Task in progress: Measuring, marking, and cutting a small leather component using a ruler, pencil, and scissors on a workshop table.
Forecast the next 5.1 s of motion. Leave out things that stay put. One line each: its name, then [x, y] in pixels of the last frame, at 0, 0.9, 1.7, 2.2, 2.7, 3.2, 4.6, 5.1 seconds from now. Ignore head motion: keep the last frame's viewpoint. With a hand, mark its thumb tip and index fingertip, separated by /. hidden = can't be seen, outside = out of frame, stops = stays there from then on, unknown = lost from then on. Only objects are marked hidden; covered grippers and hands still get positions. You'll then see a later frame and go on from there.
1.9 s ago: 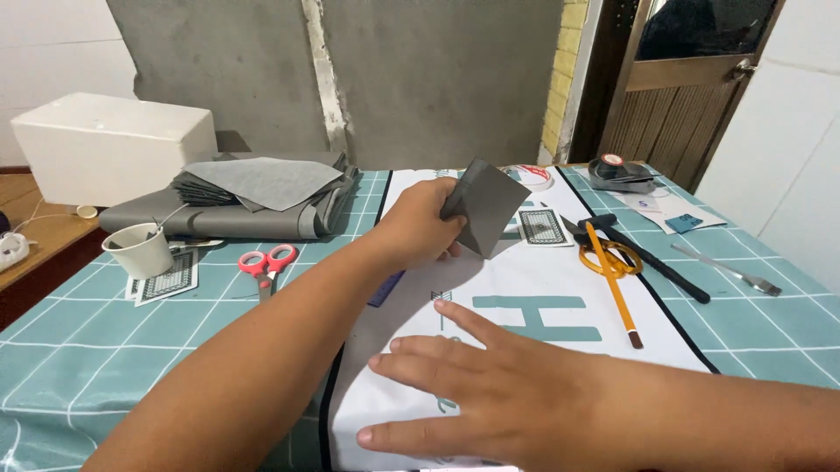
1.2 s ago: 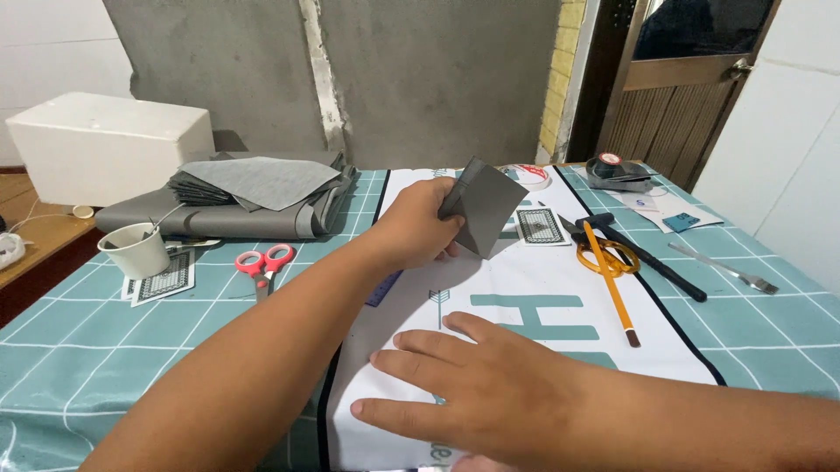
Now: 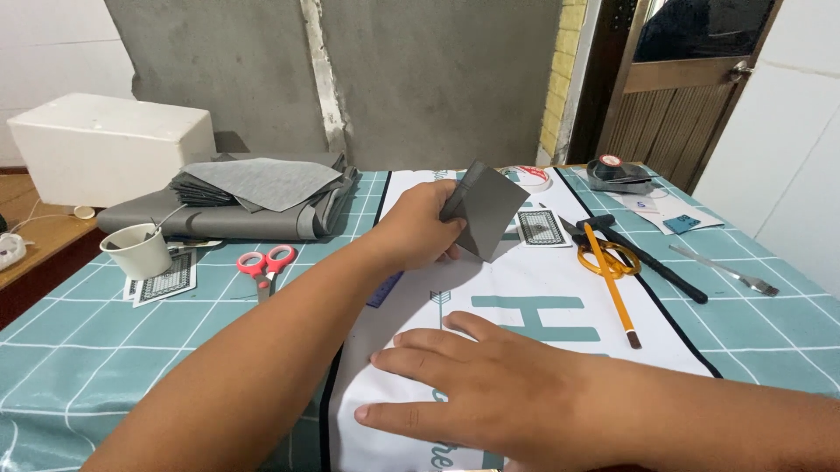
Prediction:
right hand: [510, 447]/[370, 415] [439, 451]/[371, 450] [399, 469]/[361, 447] [417, 458]/outside [457, 431]/[350, 463] outside/[370, 388] outside/[370, 389] outside/[372, 389]

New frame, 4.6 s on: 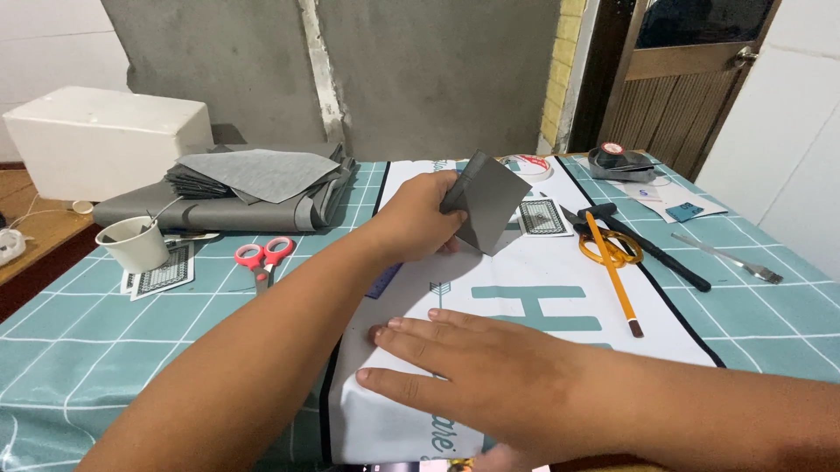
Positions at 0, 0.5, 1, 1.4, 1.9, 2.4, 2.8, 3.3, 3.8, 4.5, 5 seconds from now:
dark grey leather square: [491, 205] [491, 205] [492, 205] [493, 206] [490, 187] [486, 200] [493, 169] [492, 218] [492, 213] [498, 198] [495, 183]
larger grey leather piece: [482, 194] [481, 194] [483, 194] [484, 196] [479, 181] [480, 190] [489, 157] [492, 208] [493, 204] [498, 194] [495, 180]
left hand: [455, 211]/[470, 211] [454, 211]/[469, 210] [455, 212]/[467, 214] [455, 212]/[468, 215] [465, 220]/[459, 218] [460, 215]/[475, 204] [463, 176]/[464, 170] [451, 219]/[455, 215] [453, 218]/[453, 220] [457, 206]/[453, 209] [460, 199]/[454, 187]
right hand: outside/[368, 380] outside/[370, 380] [498, 465]/[368, 382] outside/[368, 383] [446, 332]/[407, 279] [522, 197]/[509, 183] [541, 166]/[530, 162] [522, 223]/[518, 216] [528, 206]/[533, 209] [524, 191]/[533, 196] [527, 197]/[544, 197]

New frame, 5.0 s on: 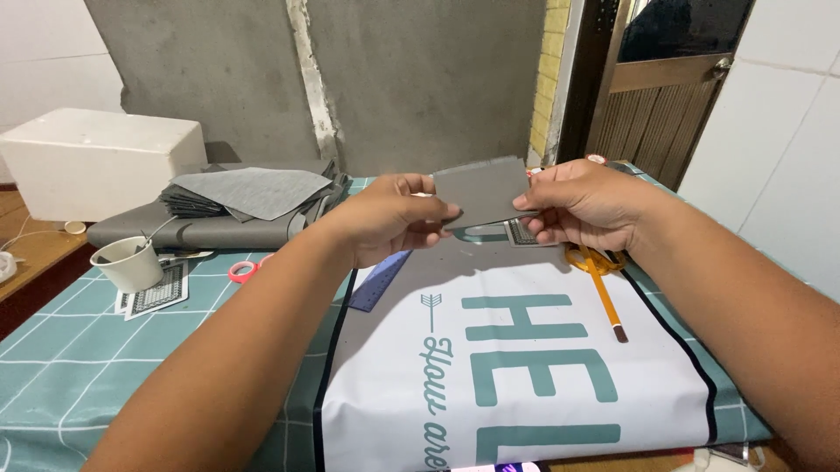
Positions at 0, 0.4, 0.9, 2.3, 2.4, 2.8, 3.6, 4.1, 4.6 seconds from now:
dark grey leather square: [483, 194] [472, 183] [481, 192] [487, 194] [486, 195] [485, 195] [487, 197] [481, 190] [482, 153]
left hand: [450, 210]/[444, 199] [435, 196]/[428, 181] [442, 194]/[430, 186] [449, 162]/[453, 158] [450, 162]/[455, 159] [448, 161]/[455, 158] [449, 162]/[454, 165] [446, 168]/[448, 166] [435, 130]/[485, 167]
right hand: [515, 207]/[531, 207] [501, 219]/[490, 153] [506, 186]/[501, 183] [518, 153]/[517, 152] [520, 153]/[517, 152] [518, 158]/[514, 156] [516, 161]/[516, 158] [519, 167]/[518, 163] [503, 182]/[494, 170]

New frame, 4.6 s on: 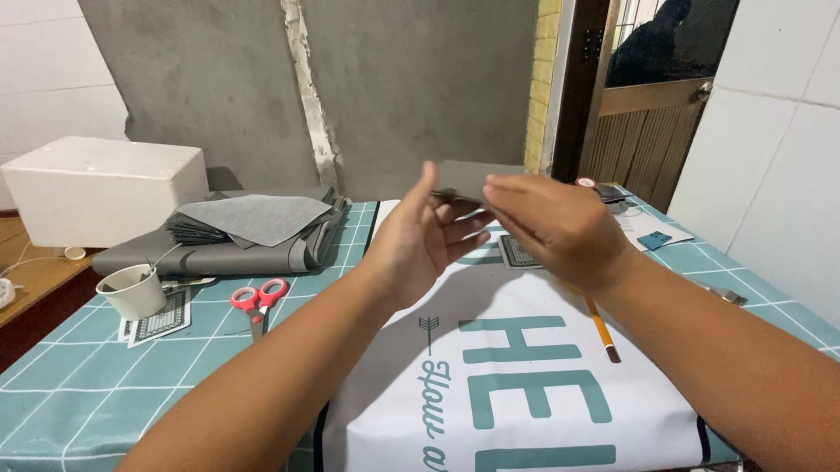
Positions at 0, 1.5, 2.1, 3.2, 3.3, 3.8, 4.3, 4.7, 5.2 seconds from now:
dark grey leather square: [472, 181] [486, 287] [480, 302] [481, 313] [482, 311] [476, 308] stops
larger grey leather piece: hidden [492, 295] [490, 310] [498, 312] [498, 310] [492, 307] [498, 299] stops
orange pencil: [598, 321] [598, 321] [598, 321] [598, 321] [598, 321] [598, 321] [598, 321] [592, 272] [597, 289]
left hand: [428, 160]/[476, 193] [452, 277]/[452, 281] [451, 298]/[447, 281] [463, 330]/[473, 299] [462, 331]/[473, 299] [471, 309]/[491, 296] [476, 315]/[494, 299] [495, 320]/[484, 310] [501, 324]/[481, 311]
right hand: [493, 208]/[483, 197] [494, 282]/[503, 281] [491, 289]/[500, 290] [498, 316]/[488, 299] [499, 318]/[485, 298] [504, 317]/[484, 291] [511, 283]/[517, 280] [567, 263]/[556, 282] [621, 299]/[610, 307]

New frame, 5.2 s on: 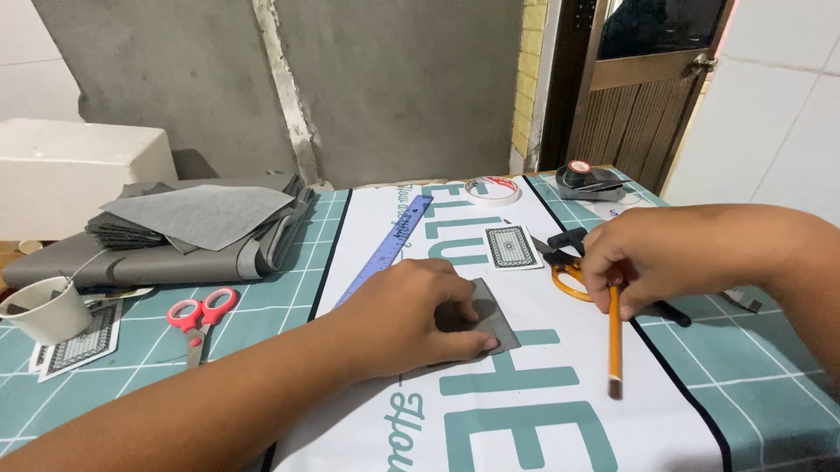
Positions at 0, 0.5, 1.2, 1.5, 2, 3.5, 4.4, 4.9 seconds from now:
dark grey leather square: [462, 320] [466, 321] [467, 325] [467, 324] [466, 324] [465, 323] [447, 331] [373, 328]
larger grey leather piece: [490, 319] [490, 319] [490, 319] [490, 319] [490, 319] [490, 319] [490, 319] [469, 326]
orange pencil: [614, 328] [550, 251] [539, 281] [538, 272] [537, 259] [473, 233] [530, 241] [534, 287]
left hand: [489, 349]/[466, 329] [492, 347]/[465, 327] [491, 343]/[474, 305] [491, 346]/[475, 307] [493, 345]/[475, 307] [491, 345]/[474, 306] [454, 331]/[450, 294] [359, 326]/[393, 282]
right hand: [628, 312]/[614, 320] [502, 259]/[501, 278] [494, 274]/[487, 286] [493, 286]/[486, 300] [498, 294]/[497, 316] [458, 240]/[468, 270] [510, 234]/[536, 260] [497, 355]/[490, 281]

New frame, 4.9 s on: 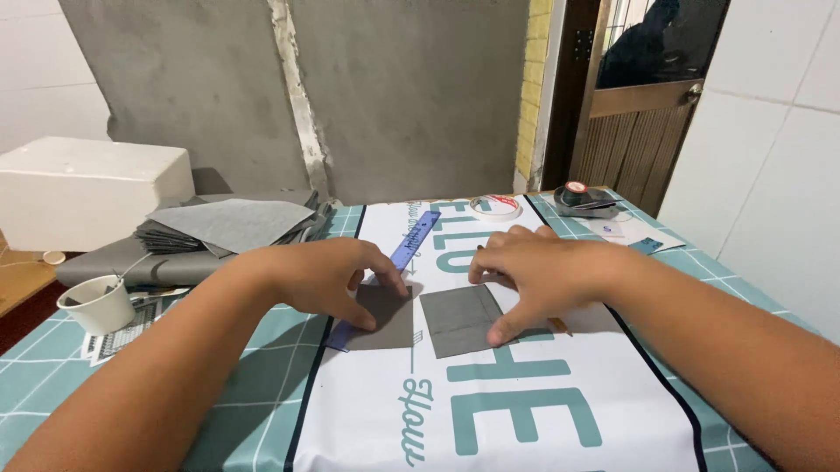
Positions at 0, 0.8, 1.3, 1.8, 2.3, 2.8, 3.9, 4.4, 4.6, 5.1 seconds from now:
dark grey leather square: [381, 317] [370, 333] stops
larger grey leather piece: [463, 320] [452, 259] [446, 234] [476, 166] [499, 146] [491, 144] [481, 164] [478, 168] stops
blue plastic ruler: [403, 254] [403, 254] [403, 254] [403, 254] [417, 246] [417, 230] [408, 231] [422, 241] stops
left hand: [367, 322]/[397, 286] [414, 244]/[415, 250] [415, 237]/[420, 241] [410, 274]/[396, 262] [406, 258]/[401, 243] [400, 251]/[394, 242] [386, 259]/[383, 247] [403, 253]/[398, 244] [395, 252]/[391, 244] [395, 260]/[391, 253]
right hand: [489, 349]/[484, 286] [463, 309]/[445, 211] [472, 224]/[475, 166] [515, 166]/[518, 158] [533, 155]/[534, 153] [525, 155]/[524, 157] [519, 169]/[516, 166] [515, 170]/[513, 168] stops

